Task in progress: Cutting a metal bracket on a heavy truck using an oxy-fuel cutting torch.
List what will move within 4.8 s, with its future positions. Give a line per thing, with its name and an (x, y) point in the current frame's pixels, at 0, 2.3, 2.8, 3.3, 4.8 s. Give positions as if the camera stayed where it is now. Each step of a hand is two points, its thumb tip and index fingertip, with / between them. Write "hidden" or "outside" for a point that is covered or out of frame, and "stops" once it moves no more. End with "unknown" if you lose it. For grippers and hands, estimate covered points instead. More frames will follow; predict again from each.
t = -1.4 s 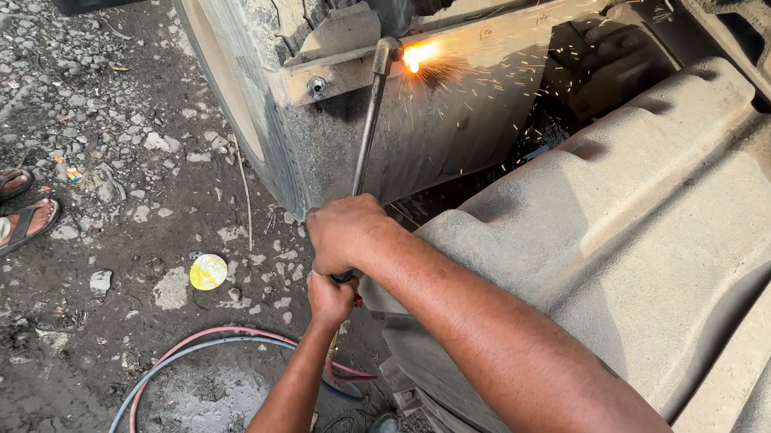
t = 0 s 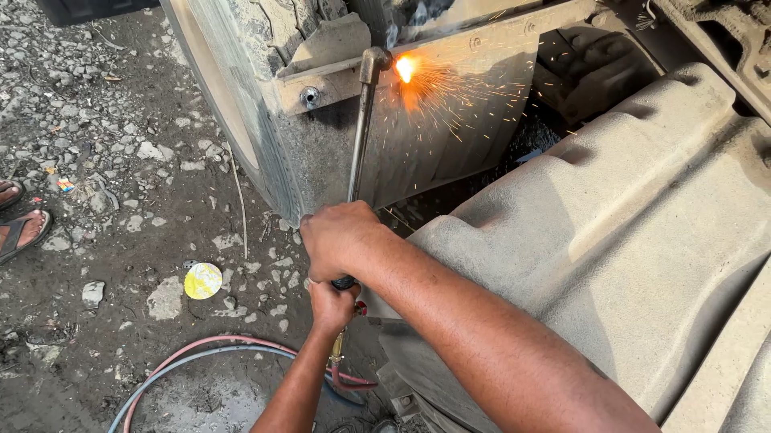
oxy-fuel cutting torch with hoses: (345, 279) outside outside outside (732, 243)
right hand: (328, 274)/(323, 237) outside outside outside (644, 187)/(613, 192)

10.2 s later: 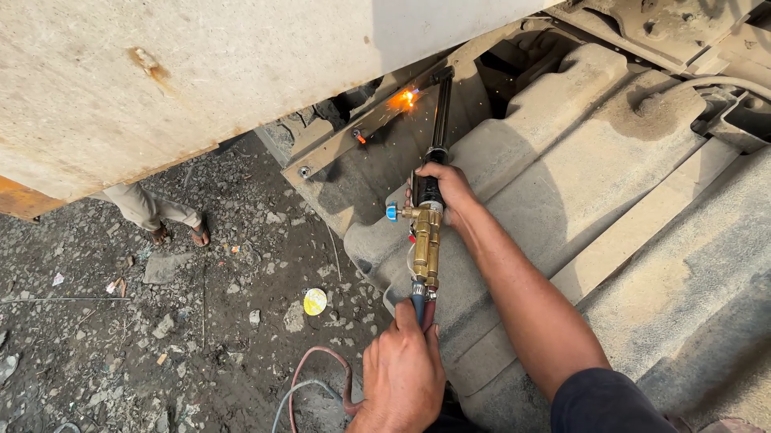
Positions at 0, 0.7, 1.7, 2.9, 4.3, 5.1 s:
left hand: (433, 331)/(412, 322) (431, 330)/(410, 322) (432, 328)/(411, 321) (431, 330)/(411, 321) (426, 328)/(407, 319) (431, 329)/(407, 307)

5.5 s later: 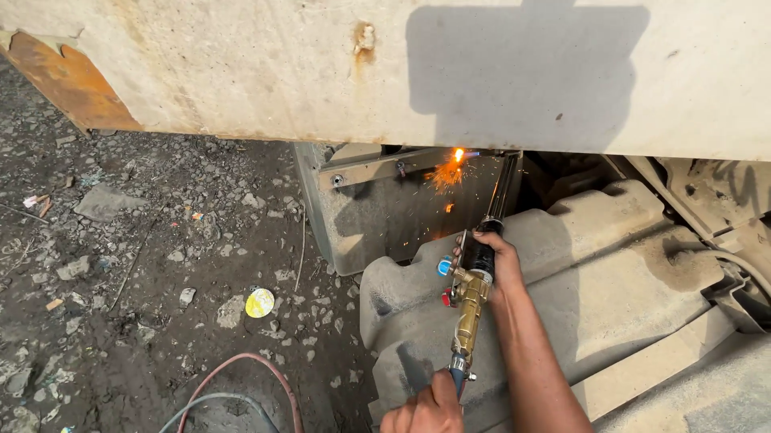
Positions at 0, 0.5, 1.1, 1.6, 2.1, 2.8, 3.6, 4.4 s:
oxy-fuel cutting torch with hoses: (482, 260) (484, 261) (486, 261) (488, 260) (490, 261) (491, 261) (492, 261) (486, 278)
left hand: (452, 382)/(440, 391) (457, 409)/(439, 380) (454, 415)/(435, 373) (456, 416)/(438, 378) (453, 407)/(438, 381) (455, 407)/(438, 380) (456, 408)/(440, 376) (391, 412)/(381, 375)
right hand: (479, 235)/(466, 237) (482, 235)/(470, 237) (486, 236)/(475, 237) (487, 235)/(475, 237) (489, 235)/(476, 237) (488, 235)/(474, 238) (488, 234)/(472, 238) (495, 251)/(487, 241)

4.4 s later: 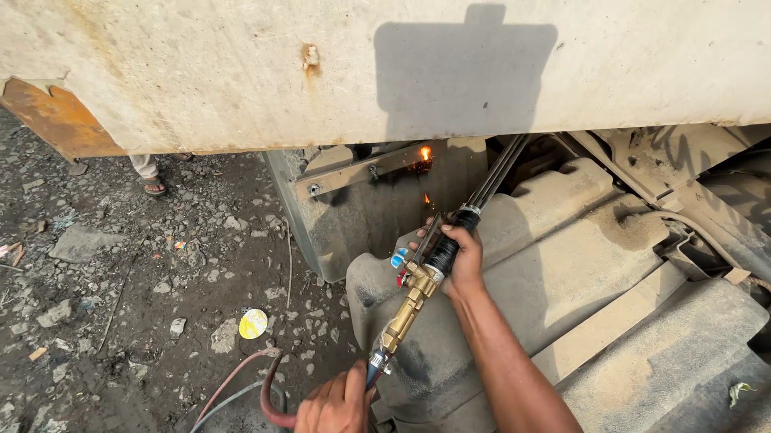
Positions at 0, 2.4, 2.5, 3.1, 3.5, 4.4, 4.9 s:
oxy-fuel cutting torch with hoses: (442, 254) (348, 265) (406, 244) (511, 197) (515, 195) (516, 202) (518, 205)
right hand: (446, 228)/(439, 219) (346, 236)/(360, 222) (406, 216)/(411, 206) (502, 183)/(485, 184) (502, 178)/(490, 180) (498, 185)/(488, 185) (500, 184)/(490, 185)

